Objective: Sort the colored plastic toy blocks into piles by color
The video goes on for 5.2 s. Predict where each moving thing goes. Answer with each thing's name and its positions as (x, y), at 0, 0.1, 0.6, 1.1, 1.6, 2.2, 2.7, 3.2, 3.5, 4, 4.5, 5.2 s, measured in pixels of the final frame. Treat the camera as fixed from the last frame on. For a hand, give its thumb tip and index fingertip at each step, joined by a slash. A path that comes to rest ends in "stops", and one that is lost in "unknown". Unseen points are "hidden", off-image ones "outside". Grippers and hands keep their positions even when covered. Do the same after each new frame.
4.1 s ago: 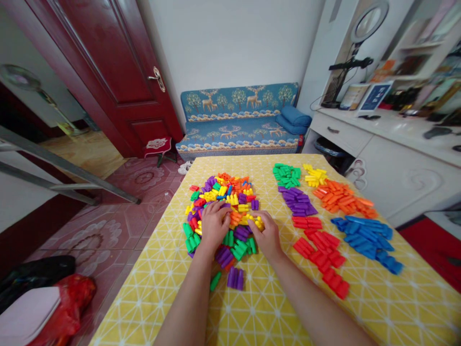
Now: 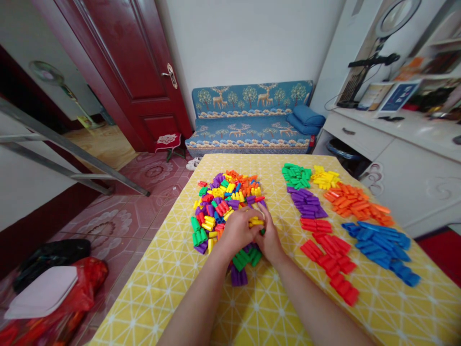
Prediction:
yellow toy block: (255, 222) (244, 212) (237, 220) hidden hidden hidden hidden hidden hidden hidden hidden hidden
purple toy block: hidden hidden (248, 242) (248, 242) (251, 240) (255, 239) (268, 230) (315, 206) (311, 209) (311, 209) hidden hidden
purple three-tube block: hidden hidden hidden hidden hidden hidden hidden (275, 246) (275, 246) (275, 246) (275, 246) (274, 233)
purple two-tube block: hidden hidden hidden hidden hidden (251, 250) (259, 241) stops
left hand: (259, 224)/(264, 218) (250, 214)/(251, 210) (233, 205)/(236, 200) (240, 212)/(240, 205) (238, 212)/(240, 205) stops
right hand: (249, 226)/(258, 204) (251, 224)/(256, 206) (263, 217)/(261, 215) (246, 254)/(244, 231) (251, 248)/(245, 237) (256, 247)/(252, 240) (261, 234)/(263, 230) (316, 213)/(316, 197) (322, 214)/(330, 201) (315, 217)/(311, 207) (313, 213)/(309, 201) (276, 239)/(273, 236)

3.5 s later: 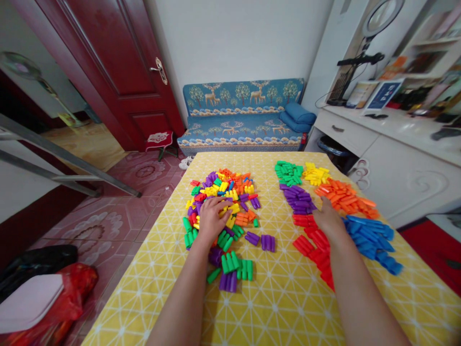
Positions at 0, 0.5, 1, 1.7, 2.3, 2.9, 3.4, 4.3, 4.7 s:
purple three-tube block: (268, 243) (268, 243) (268, 243) (267, 231) (296, 193) (293, 194) hidden hidden hidden
right hand: (313, 209)/(320, 197) (306, 212)/(303, 203) (304, 209)/(301, 198) (269, 236)/(266, 233) (298, 192)/(299, 199) (303, 197)/(297, 195) (300, 196)/(286, 192) (284, 198)/(278, 191) (279, 197)/(276, 190)

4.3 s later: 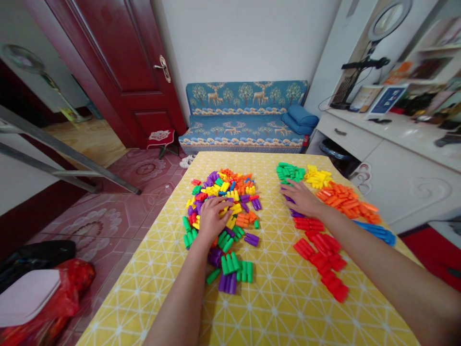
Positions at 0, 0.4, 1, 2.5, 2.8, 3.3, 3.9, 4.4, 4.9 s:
purple two-tube block: (251, 239) (251, 239) (251, 239) (313, 205) (323, 207) (320, 211) stops
purple toy blocks: hidden hidden (245, 202) (245, 202) (245, 202) (245, 202) (244, 201) (245, 208) (244, 214)
red two-tube block: hidden hidden hidden hidden (254, 197) (254, 197) (252, 205) (250, 212) (250, 221)
left hand: (231, 211)/(233, 205) (231, 211)/(233, 205) (231, 210)/(233, 205) (230, 211)/(233, 205) (230, 211)/(233, 205) (230, 211)/(232, 205) (229, 210)/(232, 206) (230, 211)/(233, 204) (240, 218)/(250, 210)
right hand: (286, 200)/(280, 193) (281, 199)/(278, 192) (301, 202)/(299, 195) (309, 209)/(312, 204) (319, 209)/(323, 212) (288, 210)/(283, 208) (244, 208)/(244, 196) (245, 215)/(242, 205) (242, 222)/(241, 213)

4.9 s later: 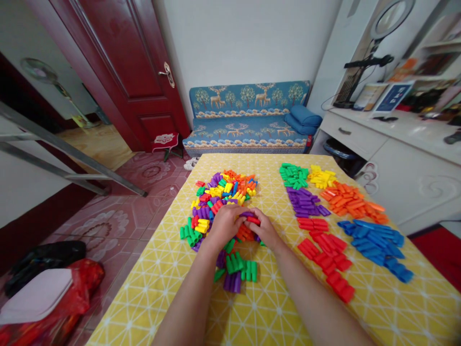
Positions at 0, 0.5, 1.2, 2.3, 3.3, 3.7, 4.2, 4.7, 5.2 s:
purple toy blocks: (247, 214) (230, 205) (246, 208) (306, 191) (305, 197) hidden hidden hidden hidden
red two-tube block: (253, 221) (261, 204) hidden (254, 207) stops
left hand: (243, 218)/(253, 210) (229, 204)/(232, 198) (244, 207)/(243, 202) (241, 214)/(242, 205) (240, 213)/(241, 205) (240, 214)/(241, 205) (236, 213)/(240, 209) stops
right hand: (245, 222)/(244, 214) (261, 210)/(261, 203) (248, 215)/(246, 205) (302, 186)/(304, 190) unknown

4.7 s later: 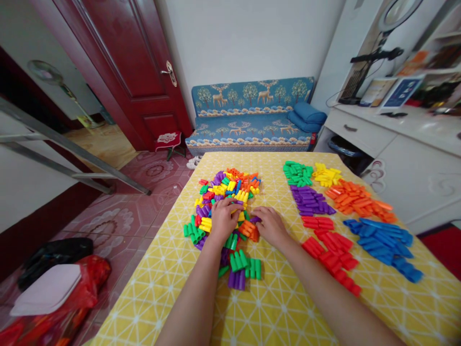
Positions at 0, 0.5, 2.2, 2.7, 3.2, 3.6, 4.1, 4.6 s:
orange toy blocks: (249, 231) (246, 235) (262, 231) (318, 210) (363, 193) hidden hidden hidden
purple single-tube block: (256, 219) hidden (264, 247) stops
right hand: (259, 222)/(250, 214) (252, 243)/(238, 232) (257, 234)/(253, 231) unknown

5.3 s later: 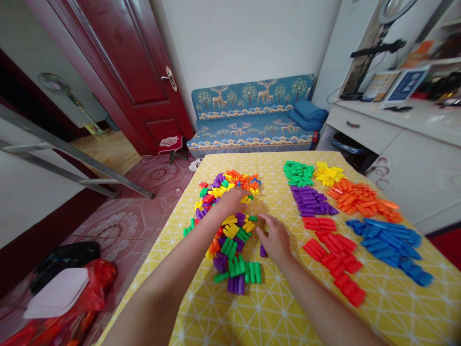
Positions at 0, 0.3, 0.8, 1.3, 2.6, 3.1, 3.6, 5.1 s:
yellow two-tube block: hidden hidden hidden hidden (284, 198) (333, 171) (321, 168) (319, 171)
left hand: (245, 205)/(251, 195) (246, 204)/(251, 201) (227, 233)/(239, 220) (235, 222)/(240, 208) (245, 215)/(245, 212) (246, 215)/(245, 215) (246, 216)/(246, 215) (241, 217)/(245, 205)
right hand: (260, 227)/(258, 215) (260, 227)/(257, 217) (260, 227)/(255, 219) (259, 227)/(256, 219) (290, 199)/(293, 191) (335, 168)/(338, 166) (316, 180)/(315, 177) unknown

